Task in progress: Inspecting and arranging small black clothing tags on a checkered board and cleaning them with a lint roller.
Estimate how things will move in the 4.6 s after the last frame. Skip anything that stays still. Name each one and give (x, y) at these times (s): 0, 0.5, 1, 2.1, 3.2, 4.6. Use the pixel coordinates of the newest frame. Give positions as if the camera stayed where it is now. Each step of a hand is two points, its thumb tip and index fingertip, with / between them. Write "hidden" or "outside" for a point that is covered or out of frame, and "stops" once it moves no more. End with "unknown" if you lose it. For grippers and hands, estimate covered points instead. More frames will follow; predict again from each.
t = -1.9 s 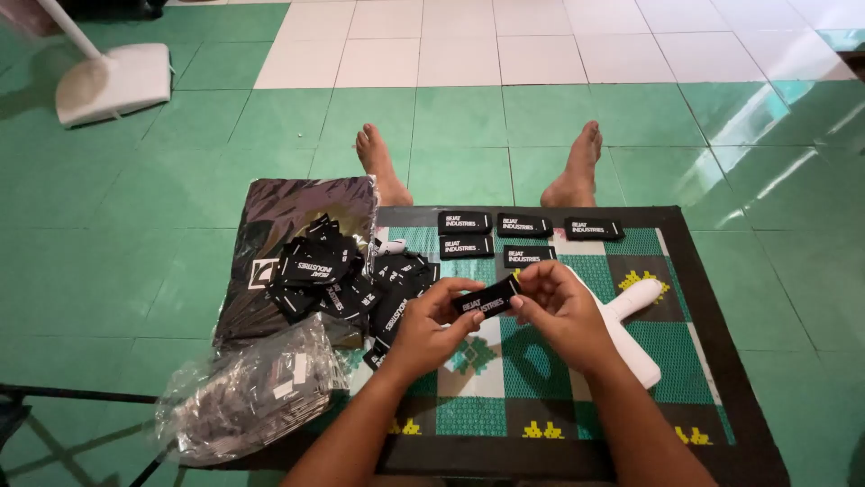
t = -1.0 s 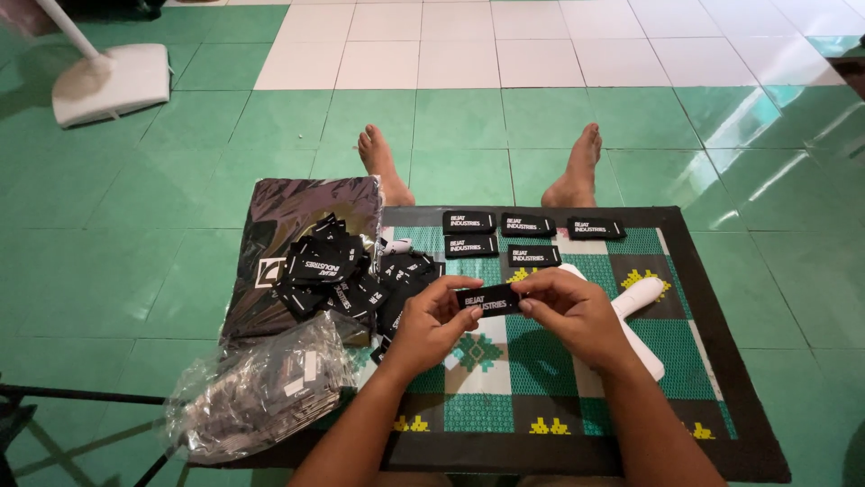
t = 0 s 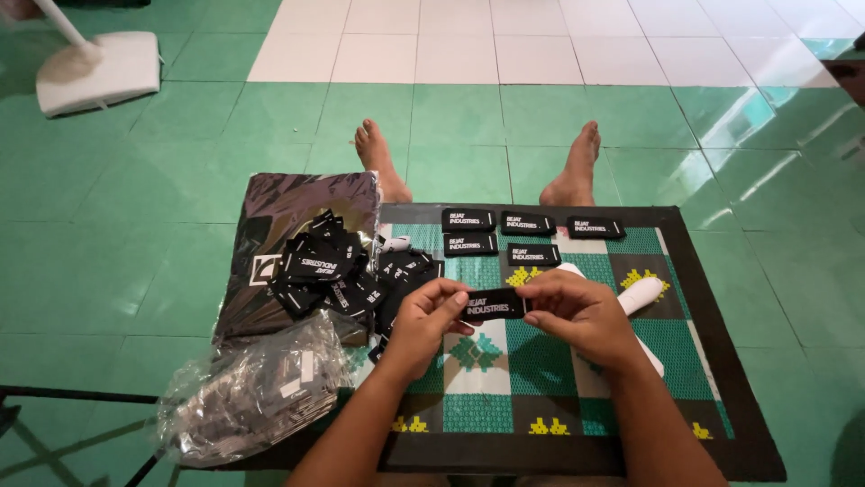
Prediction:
black clothing tag with white lettering: (492, 304) (501, 290) (544, 228) (538, 246) stops
left hand: (462, 294)/(470, 290) (475, 279)/(480, 283) (524, 221)/(524, 220) (526, 240)/(519, 231) (528, 262)/(526, 247) (525, 262)/(523, 249)
right hand: (531, 319)/(523, 288) (542, 305)/(533, 276) (578, 238)/(573, 216) (567, 251)/(559, 241) (568, 250)/(558, 240) (561, 258)/(557, 248)

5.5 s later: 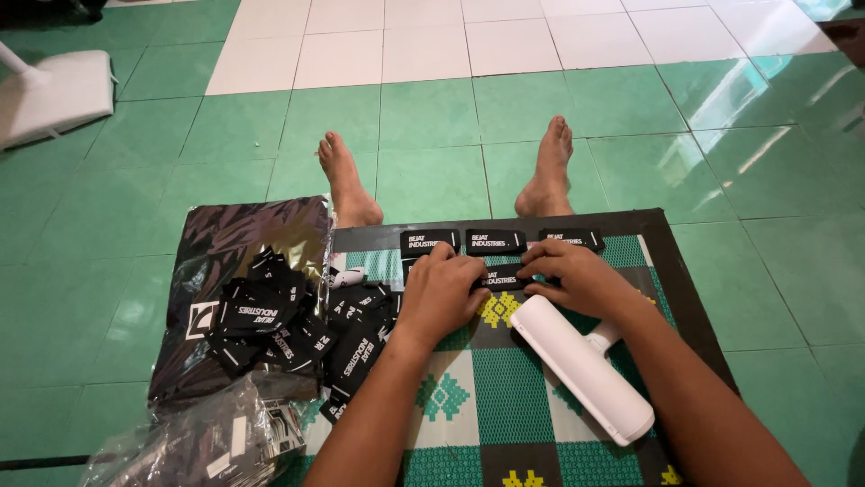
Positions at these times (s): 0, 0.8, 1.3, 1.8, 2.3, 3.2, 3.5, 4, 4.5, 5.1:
left hand: (485, 293)/(480, 280) (484, 290)/(480, 281) (484, 284)/(478, 282) (483, 288)/(475, 282) (483, 288)/(490, 274) (488, 291)/(483, 276) (491, 291)/(483, 278) (488, 282)/(481, 277) (488, 277)/(493, 277) (508, 316)/(488, 278)

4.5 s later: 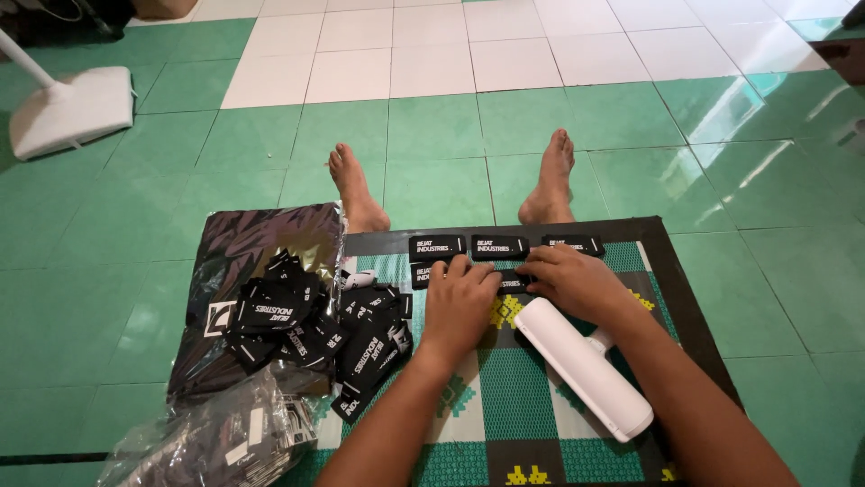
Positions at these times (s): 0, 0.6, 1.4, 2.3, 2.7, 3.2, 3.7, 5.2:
left hand: (493, 279)/(497, 279) (512, 316)/(493, 280) (514, 323)/(494, 280) (513, 324)/(495, 281) (519, 326)/(496, 282) (493, 316)/(491, 281) (494, 293)/(489, 285) (490, 288)/(482, 278)

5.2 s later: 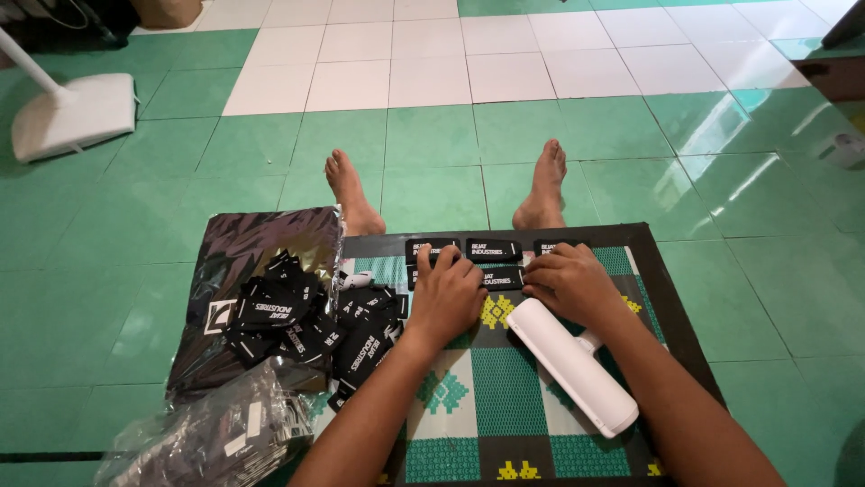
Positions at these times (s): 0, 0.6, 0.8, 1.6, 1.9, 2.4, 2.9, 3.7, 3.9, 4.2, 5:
black clothing tag with white lettering: hidden hidden hidden (359, 358) (353, 362) (350, 362) (440, 385) (463, 356) (463, 356) (463, 356) hidden
black clothing tag with white lettering: hidden hidden hidden hidden hidden hidden (368, 371) (370, 396) (366, 394) (364, 388) (375, 373)
left hand: (484, 289)/(476, 280) (482, 291)/(476, 278) (477, 292)/(473, 277) (387, 415)/(381, 403) (343, 408)/(341, 392) (343, 431)/(341, 373) (337, 417)/(332, 365) (363, 402)/(358, 386) (376, 414)/(355, 390) (362, 426)/(333, 377) (376, 408)/(359, 378)
right hand: (526, 287)/(527, 281) (531, 285)/(531, 277) (533, 281)/(535, 276) (461, 357)/(447, 326) (382, 372)/(370, 341) (380, 362)/(372, 350) (424, 384)/(428, 380) (377, 390)/(366, 377) (376, 394)/(374, 372) (381, 395)/(369, 369) (393, 394)/(382, 388)

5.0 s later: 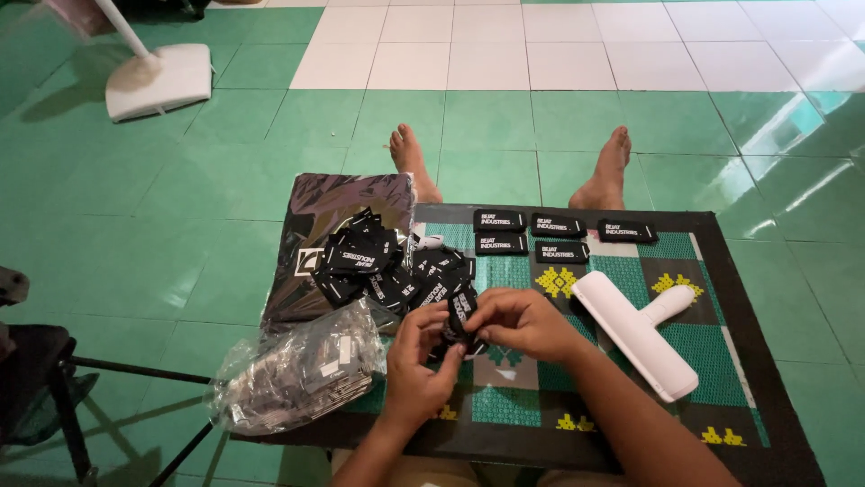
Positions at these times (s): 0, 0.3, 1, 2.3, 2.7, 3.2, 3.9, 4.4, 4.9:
black clothing tag with white lettering: (461, 315) (500, 302) (525, 311) stops
left hand: (461, 345)/(448, 316) (427, 335)/(433, 308) (515, 331)/(508, 304) (512, 322)/(512, 298) (513, 315)/(516, 294) (514, 314)/(514, 295) (515, 309)/(513, 290) stops
right hand: (477, 335)/(467, 328) (499, 314)/(503, 314) (544, 324)/(526, 284) (538, 316)/(537, 297) (542, 313)/(542, 291) (544, 317)/(544, 288) (544, 318)/(543, 291) (544, 312)/(541, 292) (547, 312)/(544, 288)

